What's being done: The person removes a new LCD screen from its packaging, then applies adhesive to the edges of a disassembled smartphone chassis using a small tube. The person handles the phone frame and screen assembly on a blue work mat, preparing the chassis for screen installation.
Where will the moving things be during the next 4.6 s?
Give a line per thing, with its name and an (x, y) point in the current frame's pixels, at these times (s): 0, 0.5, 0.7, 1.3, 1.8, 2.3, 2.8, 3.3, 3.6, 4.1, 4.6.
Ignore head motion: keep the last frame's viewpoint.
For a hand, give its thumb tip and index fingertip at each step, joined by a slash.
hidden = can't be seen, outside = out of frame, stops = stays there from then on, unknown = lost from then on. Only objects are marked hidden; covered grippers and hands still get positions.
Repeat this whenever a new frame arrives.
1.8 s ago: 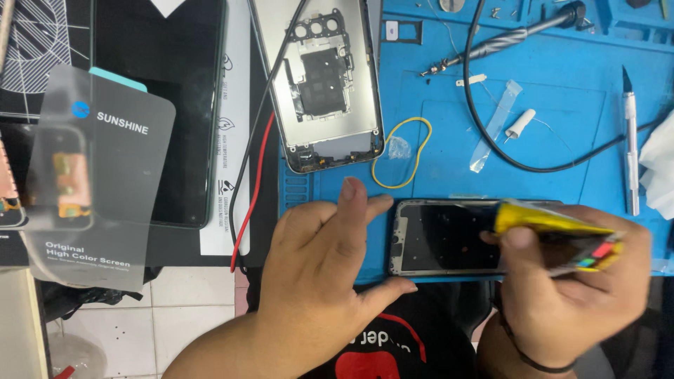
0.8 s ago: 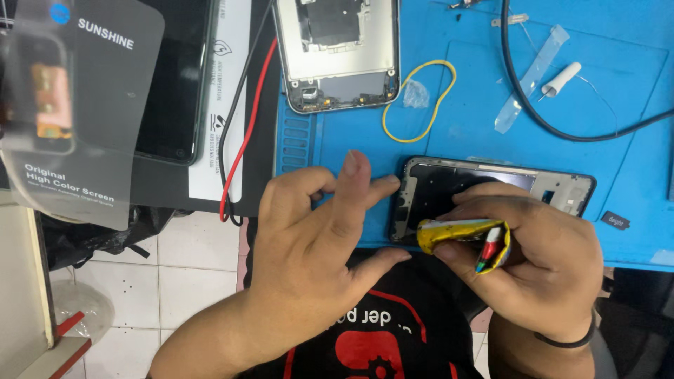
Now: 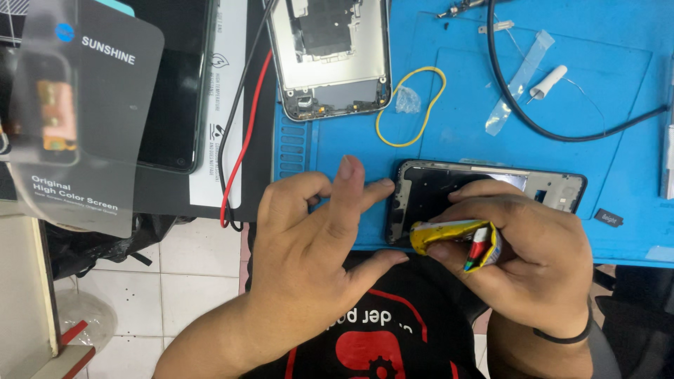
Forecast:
yellow adhesive tube: (455, 238) (456, 231) (457, 229) (459, 223) (459, 219) (667, 212) (657, 219) (466, 225) (455, 225) (466, 230) (462, 229)
phone chassis with black center panel: (487, 202) (486, 201) (486, 202) (485, 200) (485, 201) (481, 208) (474, 195) (478, 191) stops
left hand: (402, 257)/(355, 154) (404, 257)/(354, 152) (403, 259)/(355, 154) (402, 259)/(355, 152) (404, 256)/(353, 153) (398, 267)/(350, 159) (403, 311)/(347, 223) (424, 281)/(417, 213) (421, 272)/(413, 220) (417, 272)/(415, 222) (417, 268)/(413, 221)
right hand: (431, 247)/(453, 214) (432, 237)/(459, 207) (432, 235)/(462, 207) (434, 232)/(466, 205) (434, 225)/(465, 200) (673, 247)/(644, 228) (629, 245)/(634, 224) (442, 216)/(492, 210) (429, 211)/(474, 204) (435, 211)/(449, 205) (433, 213)/(467, 206)

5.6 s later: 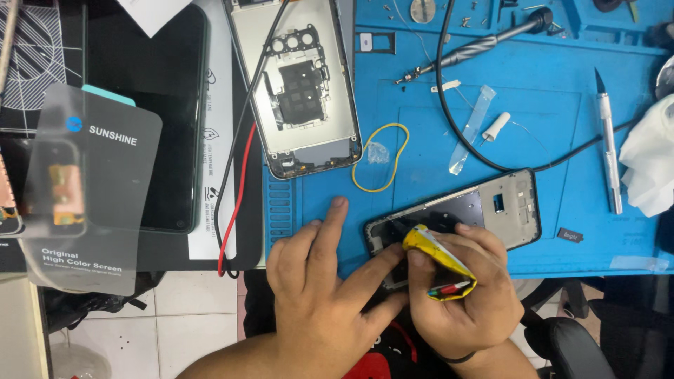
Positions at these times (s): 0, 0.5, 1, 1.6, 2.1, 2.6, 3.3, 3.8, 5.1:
yellow adhesive tube: (437, 259) (441, 256) (443, 255) (449, 252) (455, 250) (460, 250) (470, 245) (479, 242) (495, 238)
phone chassis with black center panel: (455, 223) (453, 225) (452, 225) (451, 226) (451, 225) (451, 227) (449, 227) (446, 228) (442, 230)
right hand: (415, 242)/(450, 240) (422, 239)/(455, 241) (423, 239)/(457, 239) (429, 233)/(466, 237) (433, 234)/(470, 236) (439, 233)/(476, 237) (448, 230)/(485, 231) (458, 227)/(493, 230) (477, 222)/(515, 224)

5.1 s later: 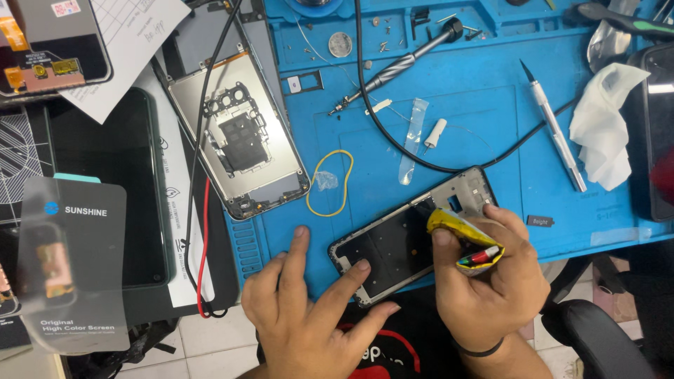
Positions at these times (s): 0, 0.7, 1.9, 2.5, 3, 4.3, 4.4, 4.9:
yellow adhesive tube: (463, 236) (479, 226) (502, 214) (507, 212) (513, 209) (522, 204) stops
right hand: (444, 223)/(479, 219) (456, 217)/(490, 214) (479, 201)/(514, 208) (482, 197)/(517, 203) (488, 199)/(524, 206) (498, 199)/(524, 203) (499, 200)/(523, 204) (506, 192)/(550, 198)

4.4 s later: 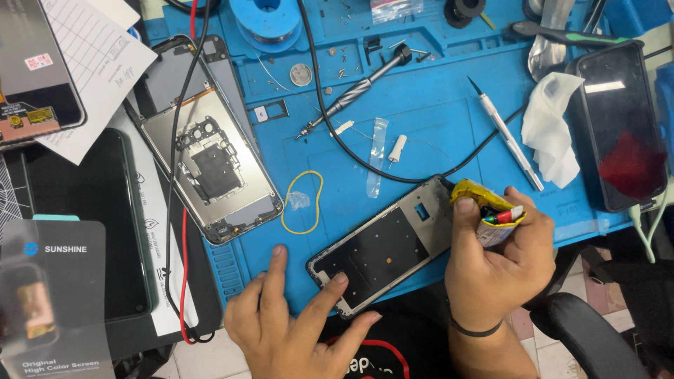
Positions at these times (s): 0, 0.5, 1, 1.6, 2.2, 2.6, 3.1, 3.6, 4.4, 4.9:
yellow adhesive tube: (487, 206) (489, 208) (540, 255) (467, 314) (482, 188) (492, 149) (559, 225) (420, 233) (402, 252) (402, 253)
phone chassis with black center panel: (386, 246) (388, 246) (392, 248) (421, 251) (420, 253) (405, 223) (411, 234) (406, 229) (405, 225) (412, 220)
left hand: (373, 319)/(337, 283) (373, 318)/(337, 283) (390, 350)/(334, 289) (492, 272)/(381, 127) outside/(425, 270) outside/(489, 339) outside/(254, 247) (384, 319)/(279, 255) (398, 324)/(286, 254) (392, 321)/(277, 258)
right hand: (466, 204)/(488, 206) (471, 196)/(510, 198) (522, 260)/(539, 237) (453, 327)/(461, 300) (480, 212)/(470, 190) (490, 162)/(479, 154) (555, 247)/(549, 193) (405, 255)/(411, 222) (388, 268)/(395, 235) (389, 269)/(394, 237)

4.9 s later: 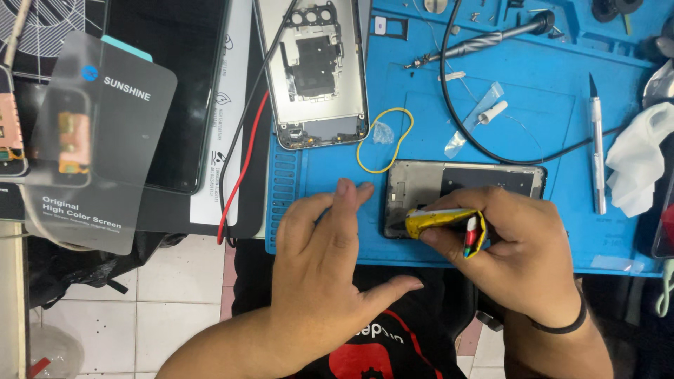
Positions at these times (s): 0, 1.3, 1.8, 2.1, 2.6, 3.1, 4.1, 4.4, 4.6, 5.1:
yellow adhesive tube: (445, 225) (452, 204) (455, 197) (455, 196) (456, 192) (456, 190) (457, 191) (504, 175) (512, 180) (453, 180)
yellow rubber band: (385, 140) (385, 140) (385, 140) (385, 140) (385, 140) (385, 140) (385, 140) (385, 130) (391, 106) (390, 112)
left hand: (415, 285)/(346, 180) (412, 299)/(402, 224) (417, 297)/(404, 221) (415, 295)/(404, 222) (417, 293)/(403, 222) (416, 293)/(402, 221) (420, 296)/(403, 223) (412, 285)/(374, 236) (408, 280)/(368, 232) (409, 293)/(406, 214)
right hand: (425, 238)/(443, 208) (434, 214)/(448, 189) (436, 210)/(451, 185) (434, 210)/(450, 186) (437, 206)/(452, 181) (434, 202)/(455, 178) (434, 205)/(456, 180) (472, 180)/(495, 160) (480, 184)/(504, 164) (430, 190)/(455, 167)

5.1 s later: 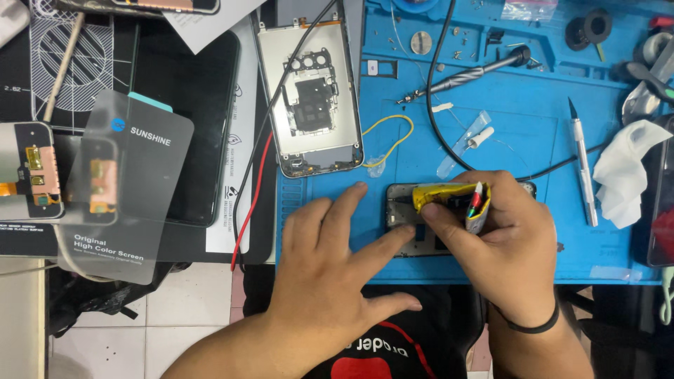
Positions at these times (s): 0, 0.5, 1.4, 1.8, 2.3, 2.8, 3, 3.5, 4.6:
yellow adhesive tube: (451, 200) (453, 200) (457, 194) (458, 194) (457, 198) (459, 197) (457, 201) (630, 256) (436, 257)
left hand: (415, 311)/(408, 234) (417, 304)/(408, 232) (418, 306)/(409, 236) (419, 306)/(409, 235) (419, 305)/(409, 234) (417, 302)/(408, 234) (417, 303)/(407, 234) (432, 347)/(397, 263) (418, 301)/(416, 249)
right hand: (429, 210)/(452, 187) (431, 212)/(452, 190) (435, 206)/(457, 186) (435, 202)/(457, 185) (434, 203)/(458, 188) (435, 203)/(459, 189) (433, 203)/(456, 189) (582, 245)/(615, 246) (419, 241)/(428, 236)

